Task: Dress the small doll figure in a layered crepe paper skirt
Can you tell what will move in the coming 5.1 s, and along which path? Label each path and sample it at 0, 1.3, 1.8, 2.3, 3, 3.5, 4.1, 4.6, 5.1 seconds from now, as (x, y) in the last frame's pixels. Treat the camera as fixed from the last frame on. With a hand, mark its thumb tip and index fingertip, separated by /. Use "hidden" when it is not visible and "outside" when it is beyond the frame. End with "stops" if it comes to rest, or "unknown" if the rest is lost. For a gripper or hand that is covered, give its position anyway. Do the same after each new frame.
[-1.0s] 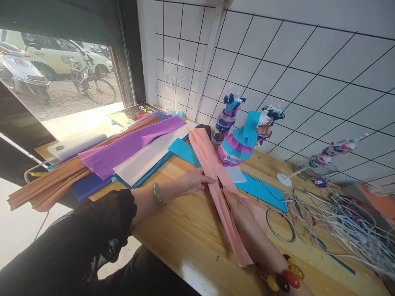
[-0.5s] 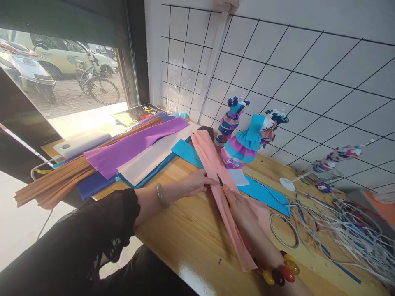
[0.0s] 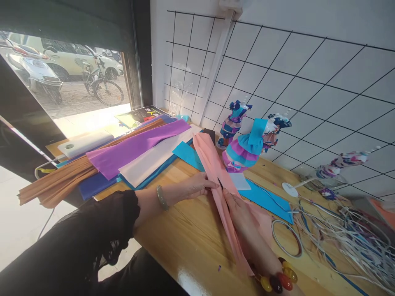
pink crepe paper sheet: (223, 192) (222, 193) (223, 193) (222, 193) (222, 191) (220, 190) (222, 190) (222, 190) (234, 199)
black and yellow thread snips: (222, 187) (219, 182) (220, 183) (221, 185) (221, 187) (235, 187) (253, 187) (245, 191) (255, 189)
left hand: (222, 188)/(221, 184) (218, 183)/(220, 176) (219, 183)/(220, 176) (219, 183)/(220, 178) (219, 183)/(221, 176) (214, 175)/(214, 176) (211, 175)/(212, 175) (214, 177)/(213, 176) (225, 191)/(226, 193)
right hand: (233, 198)/(222, 194) (224, 199)/(222, 192) unknown

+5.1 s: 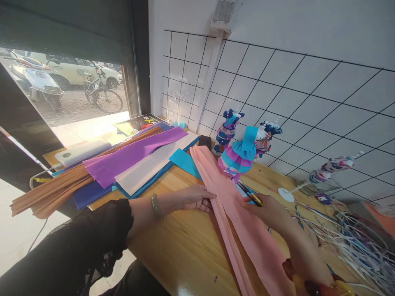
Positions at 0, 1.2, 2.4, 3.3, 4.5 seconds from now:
pink crepe paper sheet: (230, 206) (228, 200) (229, 204) (226, 213) (224, 211)
black and yellow thread snips: (250, 195) (205, 211) (202, 218) (235, 212) (233, 217)
left hand: (220, 198)/(222, 199) (207, 181)/(209, 186) (210, 192)/(211, 195) (216, 199)/(219, 193) (217, 198)/(218, 195)
right hand: (243, 205)/(245, 207) (218, 217)/(213, 218) (219, 220)/(210, 220) (227, 195)/(229, 215) (225, 202)/(230, 224)

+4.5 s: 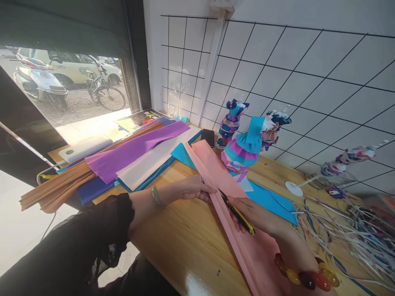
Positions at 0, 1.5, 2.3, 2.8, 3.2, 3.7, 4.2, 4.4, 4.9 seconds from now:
pink crepe paper sheet: (226, 206) (225, 202) (225, 202) (225, 201) (225, 201) (222, 200) stops
black and yellow thread snips: (236, 212) (232, 206) (230, 204) (229, 203) (229, 202) (228, 200) (226, 198) (224, 195) (222, 193)
left hand: (220, 193)/(221, 189) (219, 191)/(221, 186) (220, 193)/(222, 188) (220, 192)/(221, 186) (220, 192)/(222, 187) (216, 180)/(216, 184) stops
right hand: (227, 197)/(233, 219) (223, 192)/(227, 213) (223, 190)/(229, 208) (221, 189)/(219, 204) (221, 189)/(221, 203) (220, 188)/(227, 208) (219, 184)/(223, 203) (218, 182)/(218, 198) (215, 181)/(214, 194)

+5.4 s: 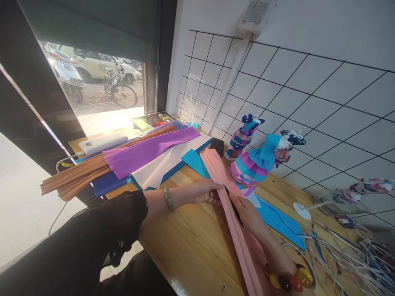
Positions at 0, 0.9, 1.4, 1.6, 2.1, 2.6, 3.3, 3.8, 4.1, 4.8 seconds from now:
pink crepe paper sheet: (230, 209) (228, 206) (228, 206) (227, 206) (227, 205) (227, 205) (227, 202) stops
black and yellow thread snips: (233, 206) (229, 200) (228, 198) (227, 195) (224, 187) (222, 185) (220, 180) (220, 182) (224, 190) (220, 185)
left hand: (225, 188)/(223, 190) (222, 187)/(221, 189) (223, 187)/(222, 188) (221, 181)/(218, 184) (220, 181)/(216, 182) (220, 181)/(216, 182) (222, 181)/(218, 183) (221, 181)/(217, 182) (217, 174)/(215, 176) (216, 174)/(213, 177)
right hand: (228, 194)/(223, 204) (224, 188)/(223, 203) (223, 188)/(220, 200) (223, 188)/(219, 199) (222, 184)/(219, 196) (221, 184)/(218, 195) (220, 178)/(214, 184) (219, 179)/(216, 189) (218, 182)/(216, 182) (217, 177)/(213, 183)

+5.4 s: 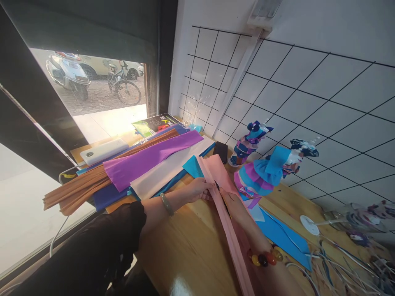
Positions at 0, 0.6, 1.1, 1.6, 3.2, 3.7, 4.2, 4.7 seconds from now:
pink crepe paper sheet: (226, 214) (224, 213) (224, 211) (223, 211) (238, 228) (243, 239) (258, 262) (244, 251)
black and yellow thread snips: (221, 195) (223, 200) (217, 188) (215, 183) (285, 259) (300, 284) (269, 258) (239, 234)
left hand: (217, 187)/(215, 189) (216, 183)/(212, 184) (212, 180)/(210, 183) (212, 182)/(211, 184) (210, 179)/(209, 180) (213, 182)/(212, 184) (227, 206)/(226, 205) (222, 197)/(221, 202)
right hand: (216, 190)/(215, 186) (219, 189)/(220, 205) (216, 185)/(211, 193) (215, 183)/(213, 196) (276, 253)/(276, 259) (290, 287)/outside unknown

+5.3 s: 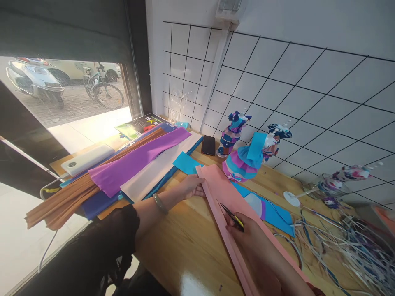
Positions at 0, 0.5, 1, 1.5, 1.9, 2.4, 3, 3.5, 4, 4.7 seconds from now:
black and yellow thread snips: (233, 217) (229, 208) (207, 207) (226, 211) (223, 211) (221, 208) (219, 204) (218, 202) (218, 201) (216, 198)
right hand: (230, 226)/(234, 229) (224, 210)/(217, 205) (215, 211)/(204, 200) (226, 210)/(220, 210) (223, 203)/(224, 218) (217, 197)/(214, 210) (219, 196)/(220, 210) (218, 198)/(220, 211) (218, 197)/(217, 208) (216, 194)/(218, 206)

